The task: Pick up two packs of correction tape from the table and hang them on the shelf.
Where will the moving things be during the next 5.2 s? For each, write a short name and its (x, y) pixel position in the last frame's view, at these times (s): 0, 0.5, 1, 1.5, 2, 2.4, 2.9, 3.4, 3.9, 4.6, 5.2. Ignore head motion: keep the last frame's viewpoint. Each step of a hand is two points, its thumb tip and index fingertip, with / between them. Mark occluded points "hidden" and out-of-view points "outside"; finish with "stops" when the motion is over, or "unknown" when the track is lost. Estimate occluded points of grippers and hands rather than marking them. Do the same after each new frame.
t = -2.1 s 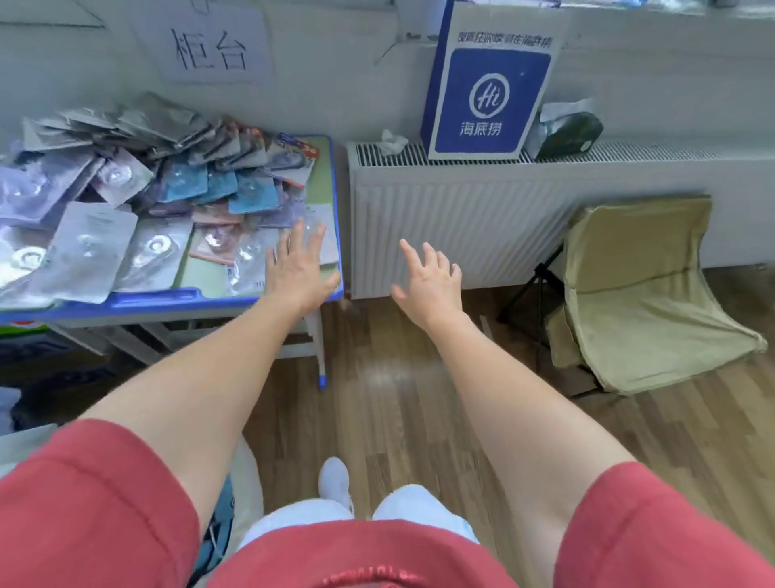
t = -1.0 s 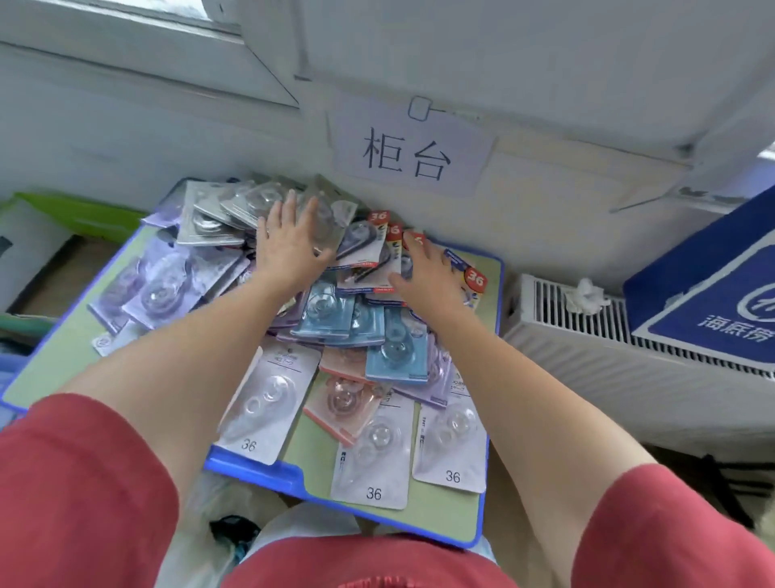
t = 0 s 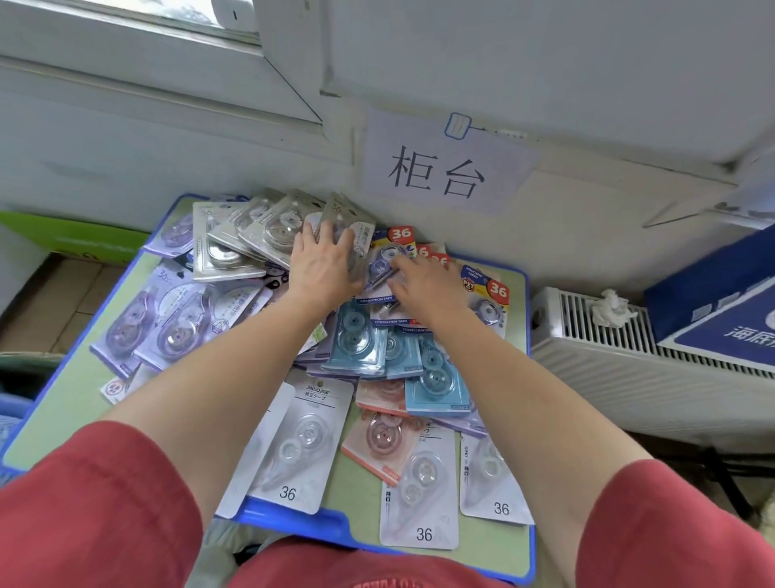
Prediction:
gray-beige correction tape pack: (343, 235) (347, 238) (346, 235) (349, 243) (369, 325) (457, 419) outside outside hidden hidden hidden
blue and red correction tape pack: (387, 262) (394, 269) (402, 270) (421, 283) (460, 344) (550, 451) outside outside hidden hidden hidden
left hand: (367, 271)/(345, 235) (371, 282)/(344, 229) (364, 278)/(344, 222) (367, 286)/(346, 231) (399, 370)/(367, 316) (480, 475)/(460, 410) outside outside unknown
right hand: (394, 274)/(396, 258) (369, 280)/(398, 250) (372, 296)/(398, 254) (396, 312)/(420, 260) (446, 393)/(465, 331) (534, 505)/(566, 446) outside outside unknown

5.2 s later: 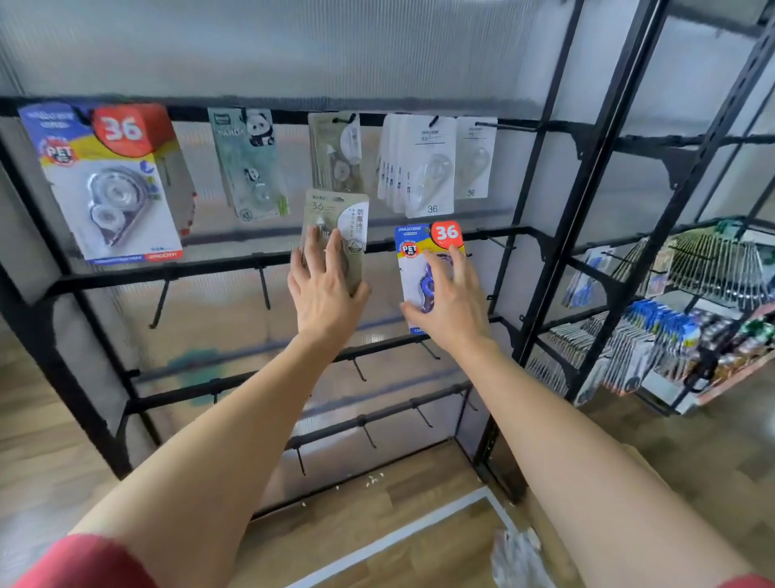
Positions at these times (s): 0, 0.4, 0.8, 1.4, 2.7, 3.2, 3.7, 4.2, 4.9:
gray-beige correction tape pack: (334, 239) (358, 171) (357, 157) (346, 157) stops
blue and red correction tape pack: (430, 275) (449, 215) (458, 202) (443, 193) (443, 196) (420, 225) (376, 267) (269, 328) (123, 381)
left hand: (360, 279)/(331, 227) (382, 218)/(357, 168) (389, 201)/(366, 156) (380, 197)/(361, 151) (372, 198)/(348, 155) (312, 269)/(280, 225) (228, 324)/(190, 275) (121, 383)/(62, 328) (67, 385)/(25, 328)
right hand: (404, 300)/(430, 248) (419, 248)/(440, 201) (424, 239)/(436, 195) (407, 235)/(420, 192) (409, 225)/(422, 183) (378, 262)/(388, 219) (340, 303)/(358, 256) (246, 362)/(265, 302) (131, 413)/(149, 347)

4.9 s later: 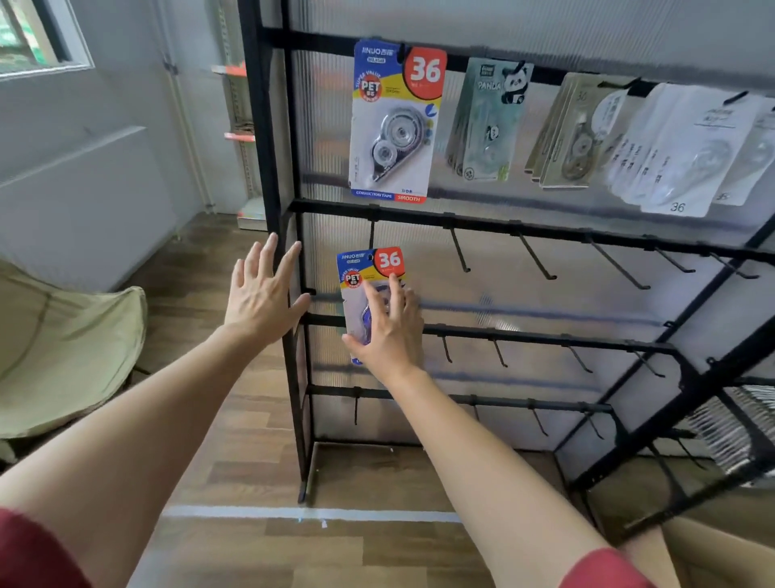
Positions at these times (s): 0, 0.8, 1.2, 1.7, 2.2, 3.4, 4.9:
blue and red correction tape pack: (373, 303) (352, 298) (353, 295) (365, 268) (370, 244) (388, 276) hidden
left hand: (307, 290)/(292, 235) (321, 287)/(313, 237) (325, 287)/(317, 236) (337, 276)/(328, 227) (344, 261)/(334, 219) (343, 447)/(316, 401) unknown
right hand: (343, 329)/(367, 278) (336, 334)/(363, 288) (334, 327)/(364, 284) (348, 296)/(370, 256) (359, 269)/(375, 232) (391, 452)/(394, 401) outside

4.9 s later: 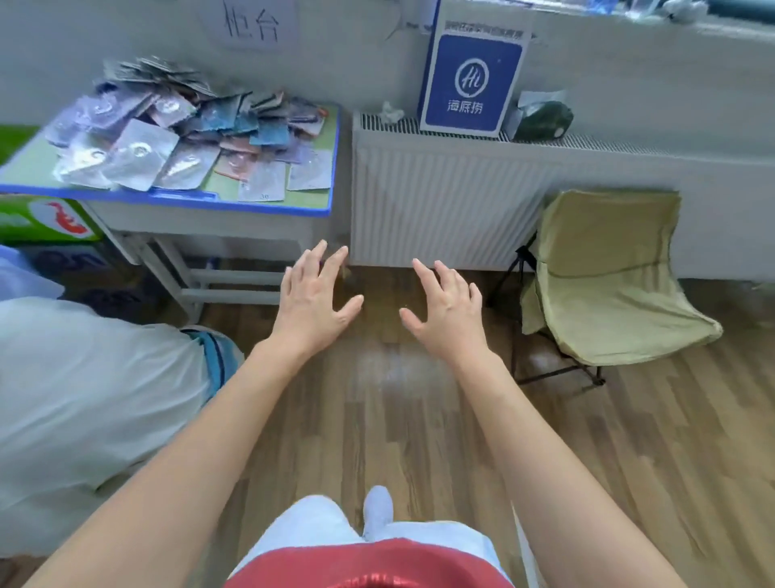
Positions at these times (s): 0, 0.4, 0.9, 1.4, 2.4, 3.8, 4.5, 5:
blue and red correction tape pack, gray dispenser: (266, 103) (266, 103) (266, 103) (266, 103) (269, 110) (268, 114) (275, 123) (263, 129)
blue and red correction tape pack, purple dispenser: (305, 116) (305, 116) (305, 116) (305, 116) (314, 128) (301, 132) (319, 122) (309, 131)
left hand: (356, 289)/(341, 240) (319, 194)/(301, 157) (265, 117)/(250, 89) (275, 81)/(262, 84) (287, 117)/(266, 95) (283, 123)/(264, 99) (290, 130)/(273, 105) (277, 136)/(263, 113)
right hand: (402, 305)/(418, 255) (363, 206)/(373, 169) (307, 126)/(319, 100) (291, 108)/(300, 92) (296, 136)/(313, 122) (283, 148)/(293, 124) (301, 128)/(319, 105) (287, 136)/(310, 114)

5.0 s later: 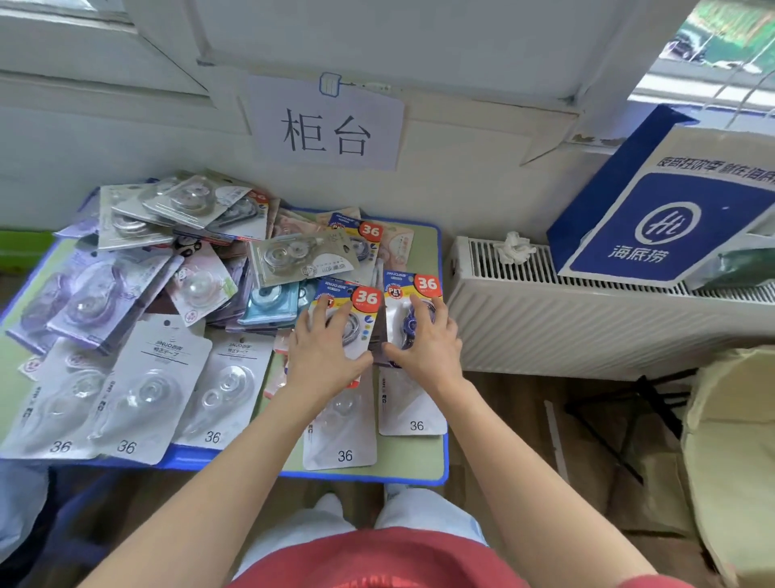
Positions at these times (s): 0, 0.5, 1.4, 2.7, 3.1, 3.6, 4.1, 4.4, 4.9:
blue and red correction tape pack, gray dispenser: (345, 325) (308, 373) (178, 583) hidden hidden hidden hidden hidden hidden
blue and red correction tape pack, purple dispenser: (413, 315) (401, 366) (335, 586) hidden hidden hidden hidden hidden hidden
left hand: (369, 346)/(346, 296) (343, 398)/(312, 339) outside/(213, 513) unknown
right hand: (383, 340)/(416, 291) (372, 393)/(404, 337) outside/(351, 558) unknown

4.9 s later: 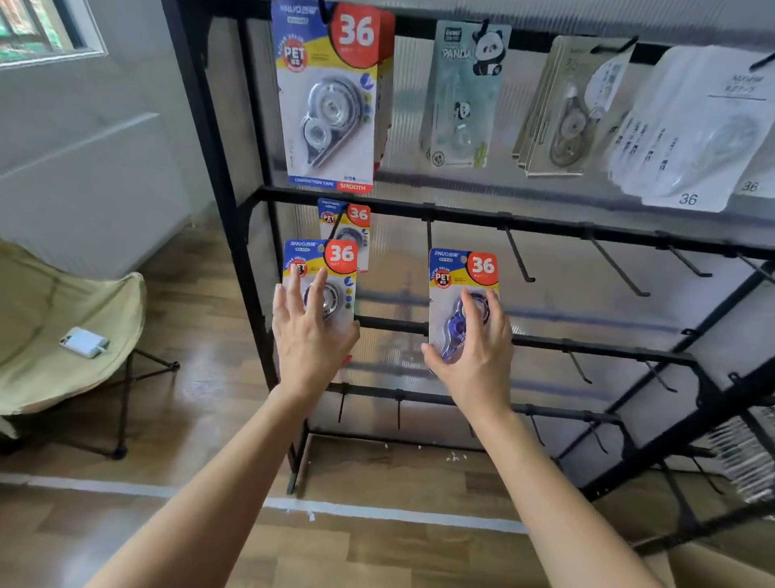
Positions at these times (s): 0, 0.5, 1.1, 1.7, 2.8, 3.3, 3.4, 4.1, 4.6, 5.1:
blue and red correction tape pack, gray dispenser: (320, 299) (298, 302) (305, 293) (336, 241) (319, 229) (319, 229) (319, 229) hidden hidden hidden
blue and red correction tape pack, purple dispenser: (463, 309) (417, 293) (413, 279) (414, 278) (301, 303) (308, 302) (311, 296) (333, 242) (334, 241) (328, 243)
left hand: (349, 322)/(320, 273) (337, 334)/(314, 280) (340, 330)/(321, 274) (361, 265)/(345, 216) (259, 295)/(238, 239) (257, 289)/(237, 233) (259, 282)/(240, 226) (274, 267)/(257, 216) (273, 268)/(255, 217) (283, 310)/(275, 254)
right hand: (422, 341)/(464, 295) (388, 323)/(432, 283) (388, 314)/(428, 271) (392, 315)/(428, 269) (289, 339)/(323, 284) (291, 338)/(322, 285) (294, 332)/(322, 279) (313, 280)/(342, 239) (328, 280)/(345, 233) (347, 339)/(364, 296)

